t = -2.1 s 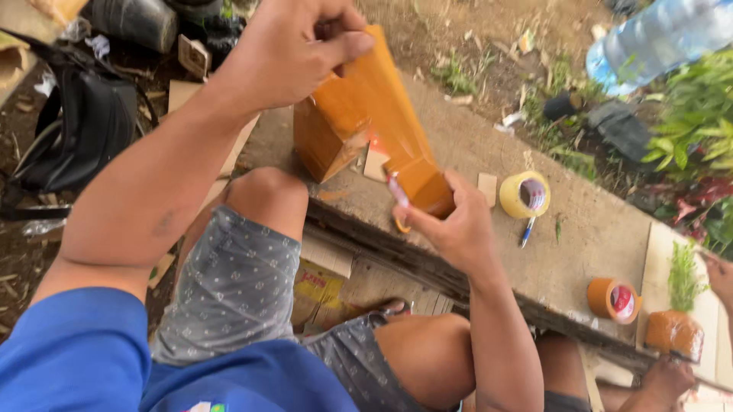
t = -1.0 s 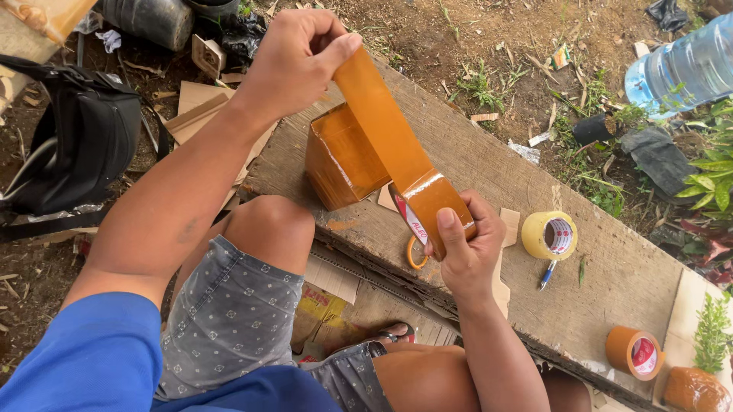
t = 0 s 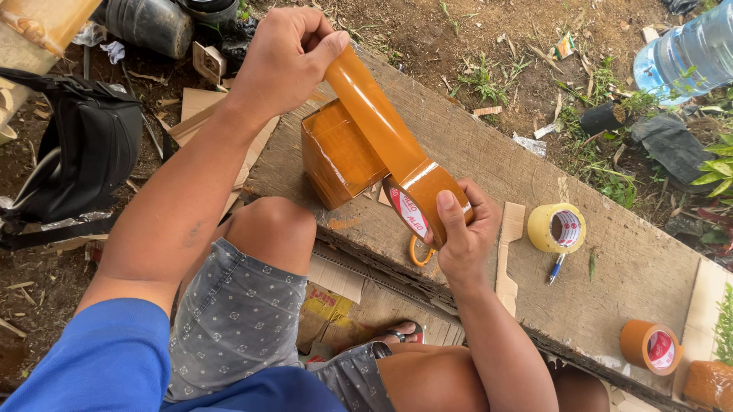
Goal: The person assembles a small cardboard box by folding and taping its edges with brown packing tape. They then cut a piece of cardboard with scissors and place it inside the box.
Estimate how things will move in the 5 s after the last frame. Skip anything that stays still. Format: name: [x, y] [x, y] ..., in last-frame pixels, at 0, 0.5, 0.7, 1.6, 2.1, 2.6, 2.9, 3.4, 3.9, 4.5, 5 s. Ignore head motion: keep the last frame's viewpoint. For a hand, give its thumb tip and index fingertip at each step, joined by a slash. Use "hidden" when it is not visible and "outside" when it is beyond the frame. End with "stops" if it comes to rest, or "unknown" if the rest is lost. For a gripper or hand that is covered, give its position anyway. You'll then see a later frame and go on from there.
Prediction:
tape-wrapped cardboard box: [342, 152] [342, 152] [342, 152] [353, 171] [351, 160] [332, 157] [325, 160] [321, 173] [331, 153] [365, 154] [345, 135]
brown packing tape roll: [427, 207] [428, 207] [422, 206] [420, 213] [442, 216] [423, 209] [417, 210] [414, 215] [400, 201] [405, 200] [396, 201]
left hand: [345, 36]/[332, 53] [343, 35]/[332, 54] [343, 44]/[334, 66] [387, 105]/[392, 110] [392, 70]/[385, 103] [358, 93]/[356, 109] [351, 97]/[351, 109] [344, 107]/[336, 114] [359, 110]/[358, 77] [365, 182]/[394, 96] [367, 174]/[404, 117]
right hand: [447, 194]/[437, 203] [446, 195]/[437, 203] [444, 197]/[436, 203] [430, 207]/[426, 211] [461, 187]/[449, 191] [437, 194]/[431, 196] [432, 194]/[428, 198] [423, 211]/[418, 214] [431, 201]/[419, 193] [433, 190]/[417, 189] [420, 180]/[399, 179]

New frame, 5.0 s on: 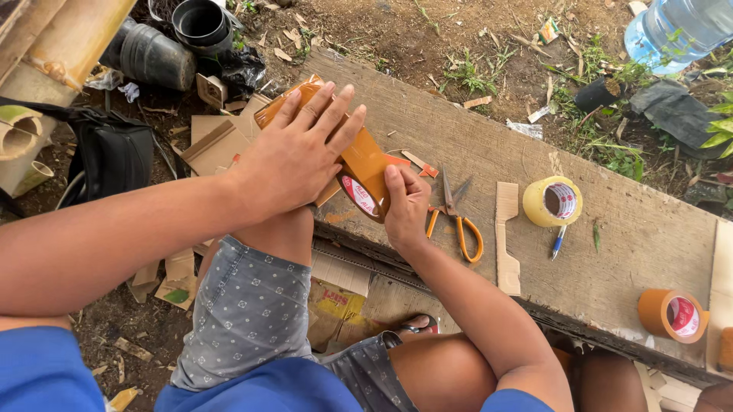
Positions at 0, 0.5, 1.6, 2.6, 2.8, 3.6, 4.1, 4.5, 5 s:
tape-wrapped cardboard box: [307, 128] [307, 126] [306, 138] [326, 129] stops
brown packing tape roll: [369, 187] [365, 198] [368, 197] [359, 215] [360, 211] [349, 209] stops
small dark cutter blade: hidden hidden hidden [414, 191] [414, 191] [414, 191] [409, 194] [408, 196] [398, 183]
left hand: [338, 165]/[361, 106] [329, 161]/[365, 121] [373, 132]/[354, 73] [346, 160]/[378, 118] [370, 158]/[375, 117] [344, 161]/[347, 106] [342, 180]/[334, 111] [353, 259]/[316, 198] [369, 236]/[349, 173]
right hand: [393, 167]/[375, 170] [381, 182]/[368, 180] [382, 192]/[370, 185] [357, 215]/[353, 204] [359, 215]/[358, 204] [453, 168]/[452, 167] [425, 196]/[422, 190] [428, 195]/[425, 189] [415, 173]/[409, 164]

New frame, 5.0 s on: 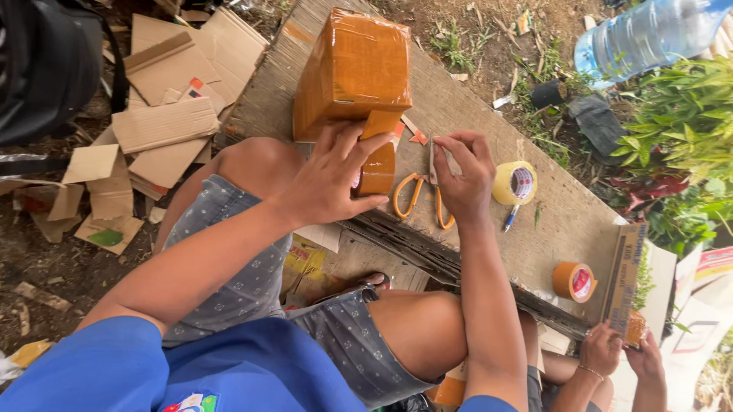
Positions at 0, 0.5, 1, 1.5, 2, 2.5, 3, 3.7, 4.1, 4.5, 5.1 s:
brown packing tape roll: [373, 169] [377, 173] [374, 172] [377, 178] [356, 218] [352, 228] [350, 230] [352, 250] [357, 224] [333, 222] [266, 272]
small dark cutter blade: [432, 158] [410, 121] [431, 155] [417, 172] stops
left hand: [383, 206]/[386, 137] [390, 202]/[385, 130] [388, 204]/[391, 131] [386, 210]/[384, 136] [367, 238]/[375, 181] [359, 250]/[376, 191] [358, 254]/[376, 194] [369, 254]/[384, 178] [373, 196]/[378, 192] [349, 189]/[352, 184] [286, 237]/[291, 235]
right hand: [437, 150]/[436, 140] [416, 137]/[407, 120] [409, 142]/[424, 120] [381, 125]/[391, 63] [361, 128]/[390, 62] [388, 156]/[400, 30] [372, 122]/outside [386, 124]/outside [485, 128]/[519, 63] [409, 253]/[418, 217] [361, 163]/[387, 81]

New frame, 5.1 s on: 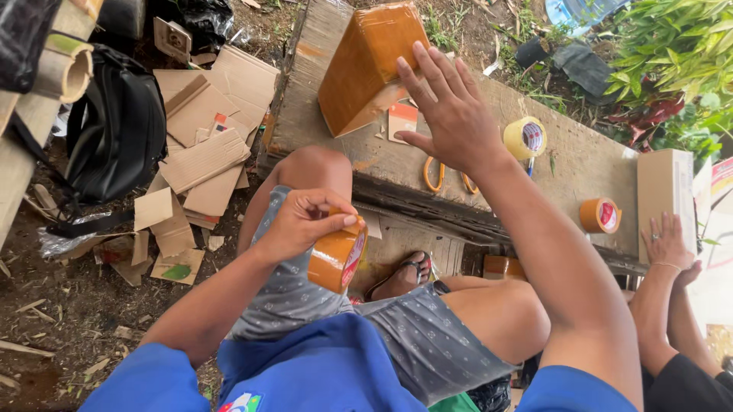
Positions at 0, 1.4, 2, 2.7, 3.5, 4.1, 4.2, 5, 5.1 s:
tape-wrapped cardboard box: [372, 69] [373, 70] [373, 70] [373, 70] [374, 70] [393, 60] [403, 51] [393, 51] [396, 46]
brown packing tape roll: [338, 254] [426, 136] [429, 135] [427, 137] [426, 141] [421, 141] [419, 138] [405, 136] [398, 135]
left hand: [348, 219]/[351, 216] outside outside outside [346, 14]/[347, 22] outside [375, 31]/outside [371, 114]/[410, 38] [372, 115]/[412, 38]
right hand: [396, 139]/[407, 59] [434, 139]/[422, 146] [434, 136]/[422, 147] [430, 139]/[417, 148] [429, 144]/[413, 144] [421, 145]/[407, 150] [421, 143]/[406, 147] [415, 138]/[394, 143] [409, 136]/[389, 147]

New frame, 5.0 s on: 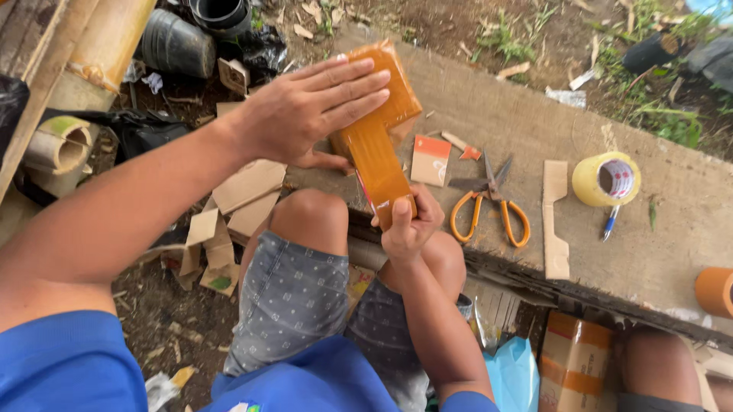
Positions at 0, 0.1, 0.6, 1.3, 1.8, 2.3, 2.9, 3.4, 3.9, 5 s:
tape-wrapped cardboard box: [372, 103] [373, 98] [376, 110] [363, 119] [377, 110] [364, 126] [349, 122] [349, 122] [349, 122] [374, 118]
brown packing tape roll: [387, 197] [386, 192] [392, 193] [377, 203] [377, 203] [377, 203] [372, 211] [368, 207] [362, 197] [386, 289]
small dark cutter blade: [466, 183] [466, 183] [466, 183] [466, 183] [466, 183] hidden hidden [403, 134] [364, 165] hidden
left hand: [351, 172]/[385, 90] [351, 174]/[386, 90] [357, 156]/[394, 126] [356, 165]/[363, 102] [343, 74]/[364, 59] [337, 83]/[338, 55] [400, 234]/[380, 177] [394, 223]/[375, 172] [388, 219]/[379, 162] [402, 292]/[429, 255]
right hand: [402, 197]/[391, 195] [402, 191]/[390, 196] [401, 181]/[389, 194] [391, 148]/[407, 91] [358, 160]/[396, 93] [389, 167]/[407, 97] [463, 180]/[463, 171] [430, 75]/[405, 94] [403, 164]/[401, 155] [369, 150]/[411, 134]

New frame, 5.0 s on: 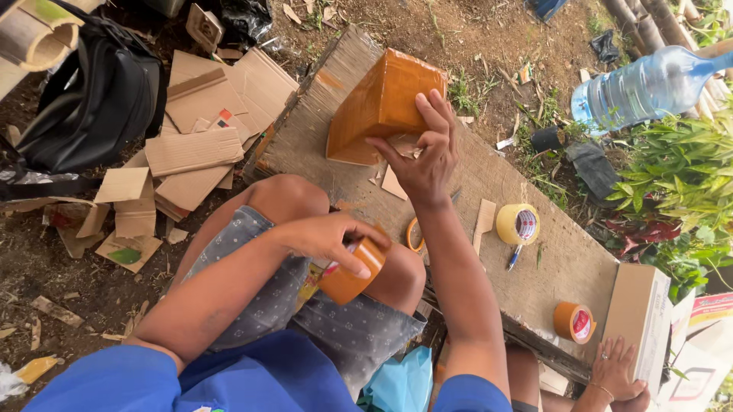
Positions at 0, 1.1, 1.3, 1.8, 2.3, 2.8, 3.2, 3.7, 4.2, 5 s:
tape-wrapped cardboard box: [385, 108] [381, 97] [392, 94] [392, 94] [386, 119] [428, 152] [433, 230] [406, 304] [388, 298] [386, 135]
brown packing tape roll: [350, 271] [340, 273] [350, 271] [410, 251] [466, 246] [502, 249] stops
left hand: [363, 276]/[384, 248] [344, 270]/[382, 244] [346, 278]/[387, 229] [398, 296]/[438, 230] [447, 161]/[462, 28] [413, 213]/[423, 154] [362, 321]/[389, 188] [405, 369]/[480, 294] [419, 362]/[387, 328] [450, 178]/[419, 167]
right hand: [367, 135]/[420, 133] [382, 140]/[430, 120] [463, 164]/[474, 167] [419, 257]/[428, 212] [442, 241]/[485, 224] [454, 296]/[400, 256] [389, 288]/[410, 248] [423, 296]/[428, 252] [399, 314]/[411, 274] [391, 223]/[432, 185]

